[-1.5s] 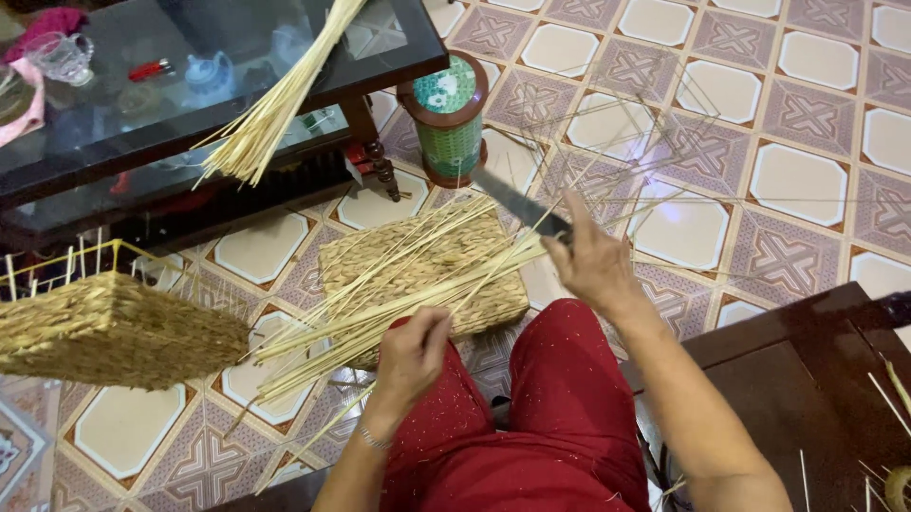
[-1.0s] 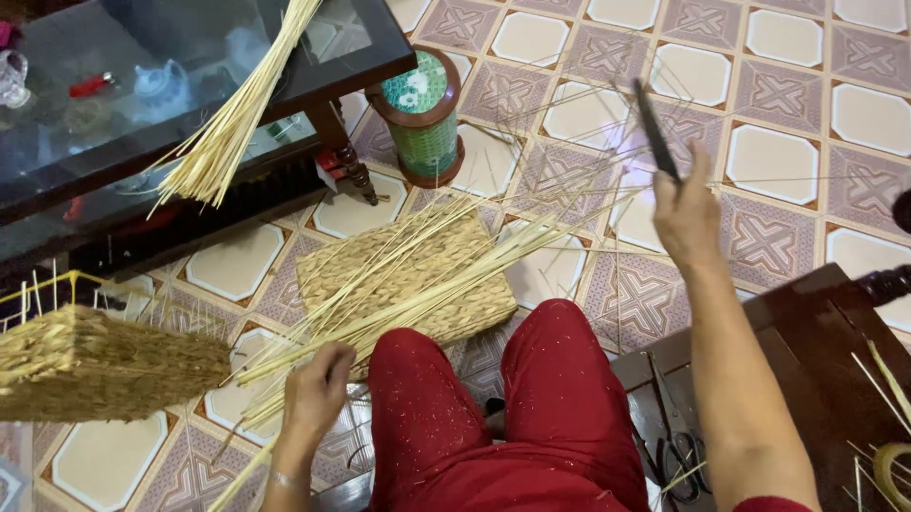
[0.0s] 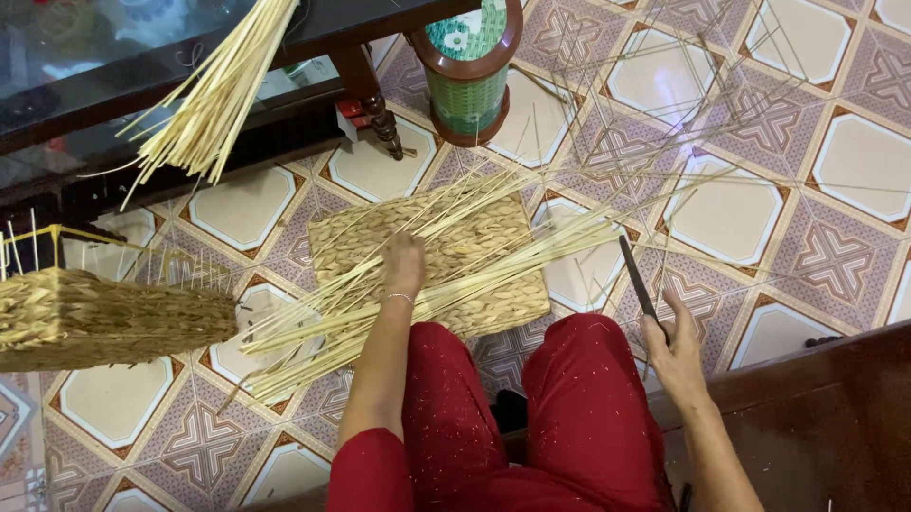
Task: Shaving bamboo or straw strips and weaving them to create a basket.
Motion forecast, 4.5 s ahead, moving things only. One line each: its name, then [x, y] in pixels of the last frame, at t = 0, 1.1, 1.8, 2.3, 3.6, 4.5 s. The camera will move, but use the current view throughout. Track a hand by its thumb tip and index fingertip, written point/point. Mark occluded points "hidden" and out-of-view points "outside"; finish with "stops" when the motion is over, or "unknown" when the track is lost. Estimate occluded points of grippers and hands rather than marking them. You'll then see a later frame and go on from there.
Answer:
large dark-bladed knife: [646, 306] [626, 316] [626, 326] [707, 387] outside outside
long pale bamboo strip: hidden hidden [438, 258] [257, 376] outside outside
left hand: [411, 258]/[419, 245] [452, 282]/[458, 279] [456, 256]/[463, 249] [437, 284]/[443, 286] outside outside
right hand: [646, 318]/[670, 291] [625, 333]/[641, 304] [627, 345]/[640, 313] [735, 400]/[680, 340] outside outside

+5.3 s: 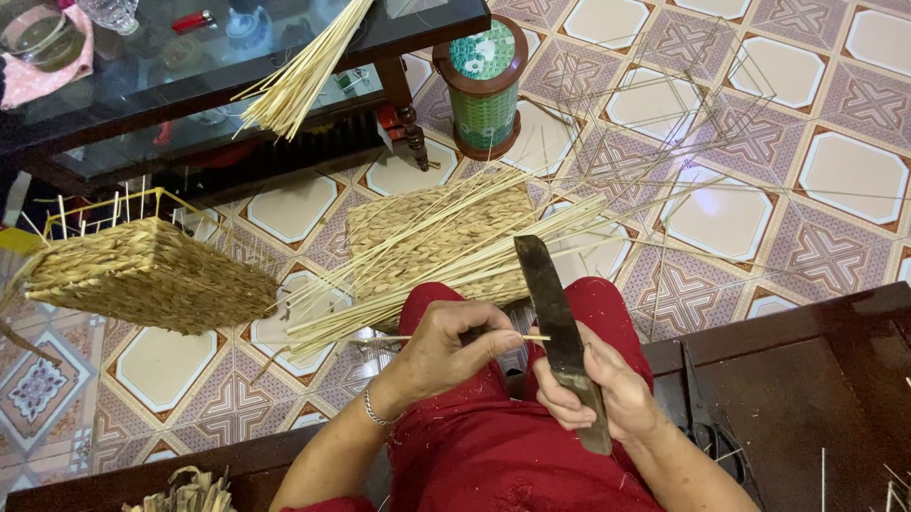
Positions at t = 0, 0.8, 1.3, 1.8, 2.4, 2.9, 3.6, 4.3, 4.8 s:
large dark-bladed knife: [562, 344] [570, 347] [566, 347] [564, 349] [544, 331] [552, 327] [582, 314] [591, 309] [592, 290]
long pale bamboo strip: [363, 340] [364, 332] [366, 330] [366, 343] [369, 353] [394, 344] [508, 309] [656, 285] [731, 276]
left hand: [516, 341]/[513, 338] [512, 341]/[515, 334] [516, 343]/[515, 338] [517, 339]/[507, 343] [521, 332]/[513, 331] [501, 323]/[493, 330] [477, 318]/[471, 331] [458, 309]/[455, 315] [522, 288]/[515, 265]
right hand: [595, 346]/[537, 328] [601, 345]/[533, 327] [599, 352]/[537, 330] [594, 346]/[521, 329] [572, 333]/[530, 327] [567, 326]/[511, 312] [600, 309]/[541, 293] [609, 305]/[550, 292] [609, 286]/[561, 273]

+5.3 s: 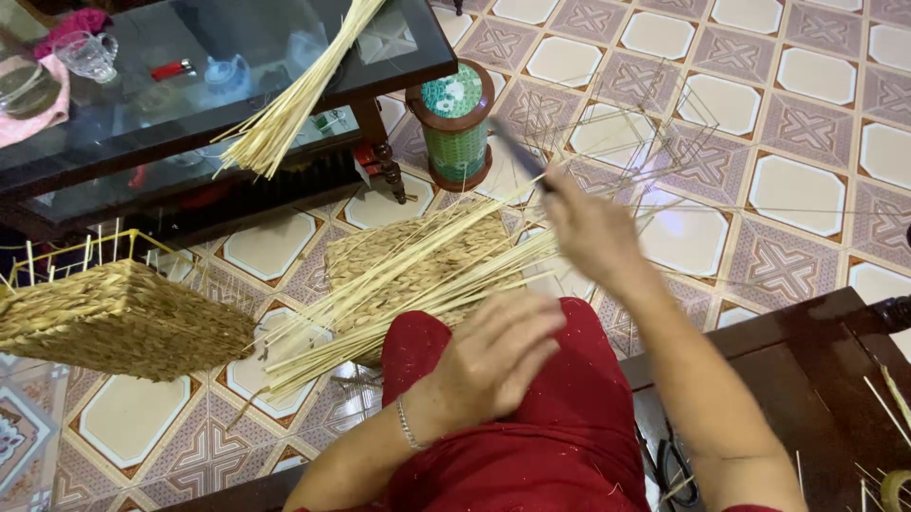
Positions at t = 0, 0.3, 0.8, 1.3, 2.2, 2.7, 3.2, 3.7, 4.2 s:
large dark-bladed knife: [544, 181] [496, 241] [531, 227] [636, 158] [751, 181] [634, 223] [663, 256] [630, 263] [576, 272]
long pale bamboo strip: [441, 242] [529, 189] [526, 207] [509, 258] [500, 247] [548, 254] [556, 308] [566, 280] [508, 282]
thin split bamboo strip: hidden hidden hidden hidden hidden [448, 314] [370, 294] [404, 256] hidden
left hand: [557, 349]/[559, 319] [473, 265]/[464, 243] [463, 287]/[462, 293] [412, 359]/[415, 351] [380, 369]/[384, 363] [414, 369]/[417, 371] [359, 307]/[363, 302] [371, 296]/[366, 281] [484, 302]/[488, 301]
right hand: [549, 201]/[549, 170] [496, 264]/[495, 220] [533, 241]/[559, 187] [633, 177]/[674, 124] [741, 170]/[714, 180] [599, 219]/[599, 223] [630, 255]/[635, 258] [599, 262]/[606, 264] [553, 273]/[553, 275]

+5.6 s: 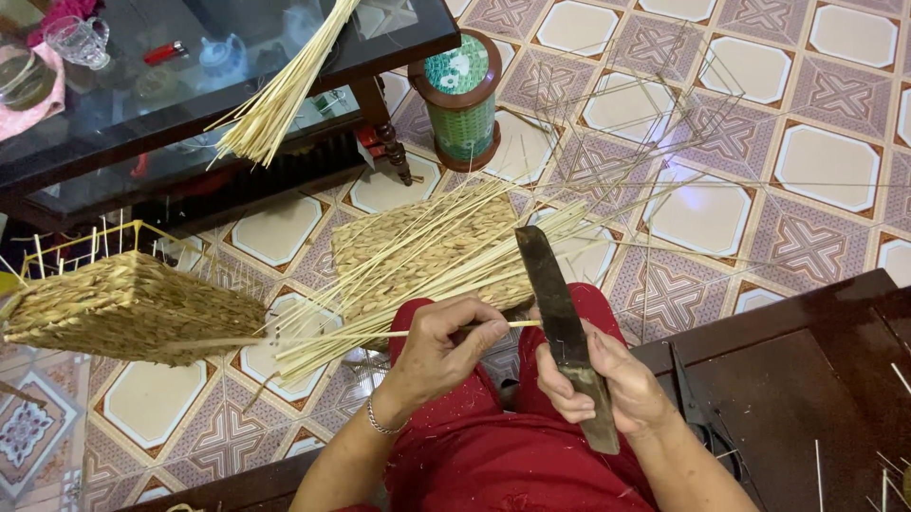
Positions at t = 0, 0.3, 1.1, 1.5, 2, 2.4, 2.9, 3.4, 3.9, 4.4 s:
large dark-bladed knife: [565, 338] [566, 339] [561, 341] [561, 334] [548, 335] [575, 322] [536, 334] [549, 333] [540, 335] [543, 294]
long pale bamboo strip: [356, 336] [344, 333] [340, 332] [351, 330] [367, 341] [390, 335] [404, 342] [433, 323] [463, 323] [571, 231]
left hand: [501, 328]/[502, 326] [502, 330]/[502, 329] [509, 333]/[507, 336] [509, 332]/[505, 335] [517, 325]/[511, 331] [498, 323]/[492, 328] [513, 325]/[505, 330] [492, 323]/[490, 332] [512, 323]/[508, 327] [535, 341]/[546, 331]
right hand: [596, 336]/[531, 314] [593, 336]/[529, 313] [594, 339]/[541, 332] [589, 334]/[516, 321] [575, 334]/[526, 319] [599, 309]/[522, 304] [558, 329]/[510, 318] [579, 318]/[507, 321] [564, 323]/[519, 325] [552, 317]/[554, 275]

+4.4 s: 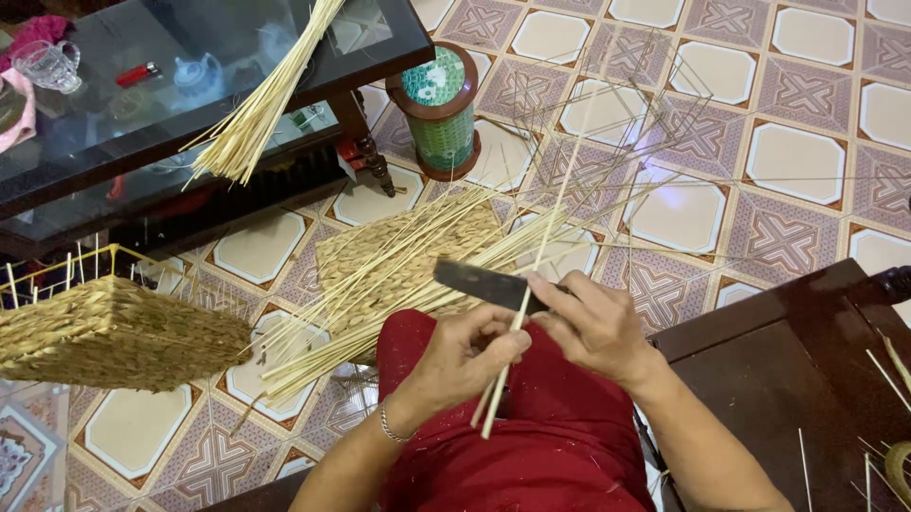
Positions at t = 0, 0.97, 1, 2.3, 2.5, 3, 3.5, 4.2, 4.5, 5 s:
large dark-bladed knife: [524, 294] [597, 202] [604, 191] [622, 176] [639, 161] [726, 162] [608, 261] [576, 272] [580, 270] [629, 239]
long pale bamboo strip: [548, 232] [569, 215] [564, 224] [535, 250] [535, 254] [398, 291] [374, 266] [390, 249] [390, 249] hidden
long pale bamboo strip: hidden hidden hidden hidden hidden hidden hidden [425, 304] [421, 295] [369, 333]
left hand: [519, 341]/[528, 331] [478, 378]/[478, 379] [476, 384]/[476, 384] [443, 377]/[446, 364] [422, 395]/[423, 382] [380, 338]/[377, 332] [377, 271]/[379, 267] [428, 295]/[429, 285] [421, 285]/[425, 277] [400, 313]/[401, 311]
right hand: [535, 316]/[533, 276] [598, 215]/[622, 170] [603, 211]/[627, 167] [618, 189]/[656, 145] [638, 174]/[674, 128] [725, 161]/[742, 145] [610, 252]/[606, 247] [576, 262]/[571, 259] [581, 258]/[573, 255] [653, 235]/[623, 224]

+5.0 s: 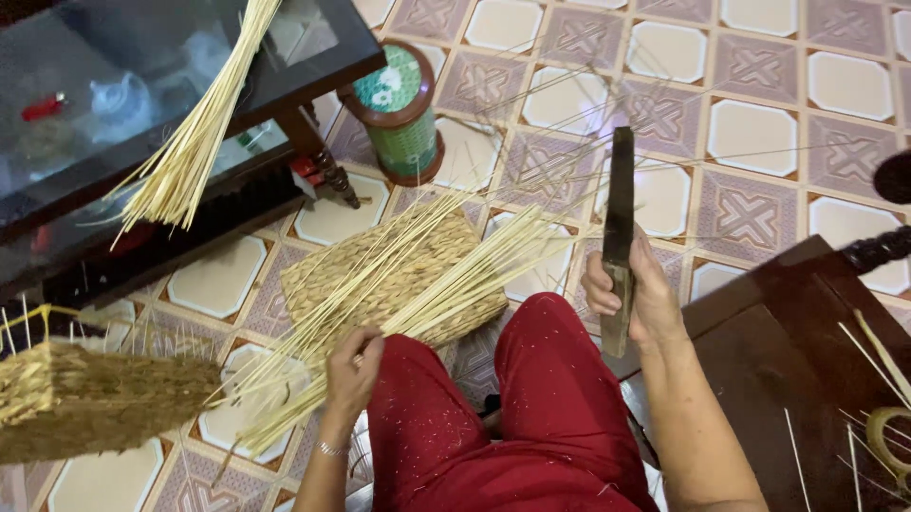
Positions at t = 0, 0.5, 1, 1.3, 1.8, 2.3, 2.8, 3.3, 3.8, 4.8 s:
large dark-bladed knife: [616, 245] [508, 386] [554, 401] [556, 409] [553, 409] [549, 414] [547, 407] [545, 398] [532, 395] [528, 405]
long pale bamboo strip: [349, 363] [340, 449] [340, 443] [339, 448] [338, 452] [321, 462] [253, 498] [331, 462] [339, 463] [382, 435]
left hand: [380, 338]/[381, 334] [474, 373]/[471, 364] [482, 403]/[479, 396] [482, 406]/[479, 401] [484, 407]/[482, 406] [488, 409]/[481, 407] [489, 409]/[477, 415] [496, 401]/[485, 406] [507, 406]/[500, 400] [511, 409]/[501, 406]
right hand: [641, 240]/[608, 228] [533, 376]/[484, 356] [583, 394]/[511, 371] [586, 398]/[510, 381] [581, 399]/[502, 380] [580, 409]/[504, 386] [578, 398]/[507, 386] [571, 381]/[496, 389] [561, 384]/[510, 392] [556, 396]/[509, 420]

